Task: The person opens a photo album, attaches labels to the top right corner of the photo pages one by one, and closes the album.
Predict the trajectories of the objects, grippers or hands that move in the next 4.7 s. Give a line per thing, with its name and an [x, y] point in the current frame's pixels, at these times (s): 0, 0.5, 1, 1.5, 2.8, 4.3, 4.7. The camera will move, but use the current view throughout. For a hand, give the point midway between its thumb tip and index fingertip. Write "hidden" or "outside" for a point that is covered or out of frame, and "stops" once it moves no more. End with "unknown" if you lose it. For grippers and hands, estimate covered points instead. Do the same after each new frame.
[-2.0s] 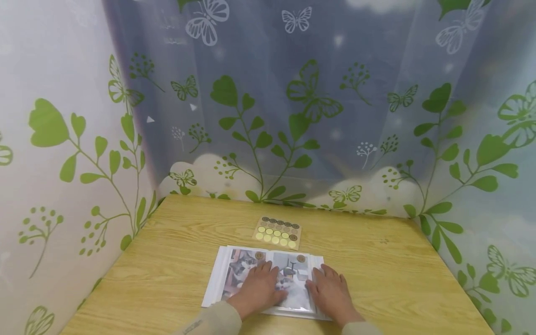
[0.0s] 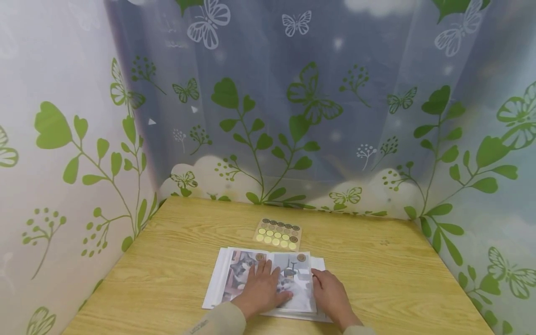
right hand: [311, 268] [311, 267] [311, 266] [311, 267] [307, 278] [304, 279] unknown

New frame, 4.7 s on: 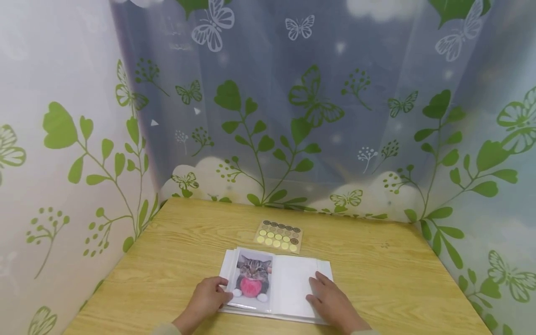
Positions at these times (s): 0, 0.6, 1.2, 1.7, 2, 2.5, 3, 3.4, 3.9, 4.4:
left hand: [232, 284] [232, 285] [232, 282] [228, 284] [226, 272] [239, 250] [248, 234] [253, 227] [256, 231] [259, 234]

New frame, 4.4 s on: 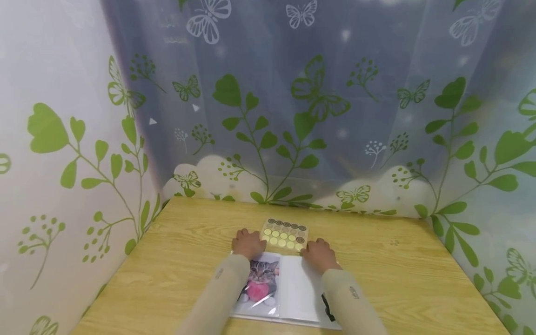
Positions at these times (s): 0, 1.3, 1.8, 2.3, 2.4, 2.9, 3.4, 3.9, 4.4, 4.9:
sheet of round stickers: [284, 234] [284, 225] [289, 230] [290, 227] [290, 226] [289, 224] [285, 224] [279, 228] stops
round brown sticker: [300, 239] [302, 229] [305, 237] [305, 239] [304, 237] [300, 235] [295, 236] [288, 239] [288, 242] hidden
left hand: [263, 234] [262, 223] [263, 227] [267, 222] [271, 224] [287, 233] [287, 233] [281, 234] [282, 238] [286, 241]
right hand: [304, 244] [306, 230] [313, 226] [316, 230] [315, 230] [312, 229] [307, 232] [306, 234] [288, 240] [287, 242]

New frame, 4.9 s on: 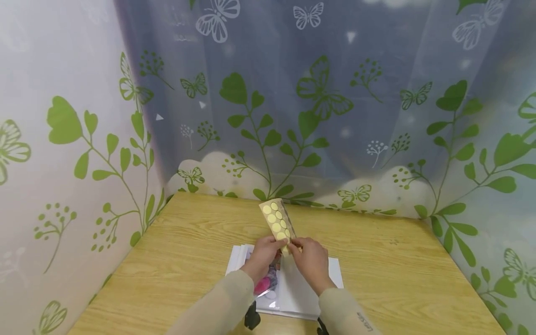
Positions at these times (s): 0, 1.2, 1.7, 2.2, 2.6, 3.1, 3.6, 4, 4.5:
sheet of round stickers: [278, 223] [278, 226] [279, 227] [279, 226] [279, 227] [282, 227] [274, 227] [263, 225] [262, 227]
left hand: [287, 237] [289, 239] [288, 239] [287, 238] [287, 237] [286, 237] [280, 234] [271, 229] [271, 226]
right hand: [288, 238] [291, 240] [294, 239] [291, 239] [293, 240] [297, 238] [305, 236] [307, 239] [309, 241]

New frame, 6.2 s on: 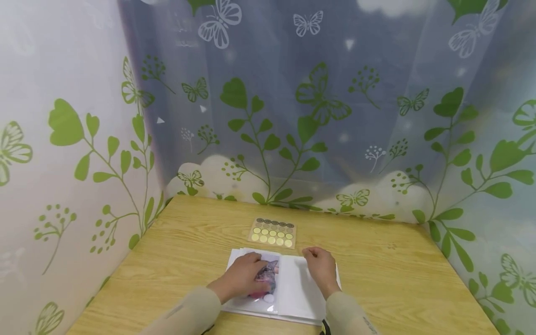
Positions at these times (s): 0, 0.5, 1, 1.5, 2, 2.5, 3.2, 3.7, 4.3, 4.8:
round brown sticker: [301, 249] [297, 250] [290, 250] [281, 252] [276, 254] [273, 259] hidden hidden hidden hidden
left hand: [269, 269] [260, 279] stops
right hand: [303, 246] [299, 246] [291, 246] [281, 246] [277, 249] [273, 257] [269, 261] [272, 260] [269, 258] [265, 258]

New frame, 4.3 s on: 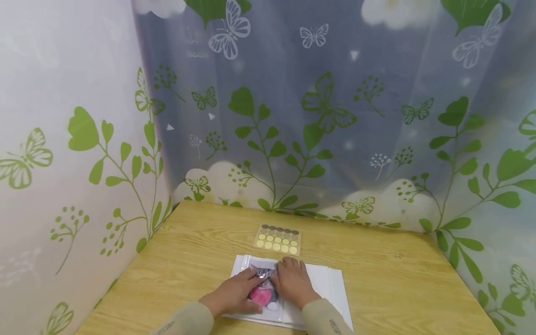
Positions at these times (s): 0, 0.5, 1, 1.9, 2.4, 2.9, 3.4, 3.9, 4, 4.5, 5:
left hand: [264, 287] [264, 287] [264, 286] [264, 287] [264, 287] [264, 287] [264, 287] [264, 287] [264, 287] [250, 283] [243, 274]
right hand: [274, 264] [270, 264] [270, 269] [273, 269] [274, 268] [275, 265] [270, 265] [277, 270] [282, 272] [314, 274] [336, 277]

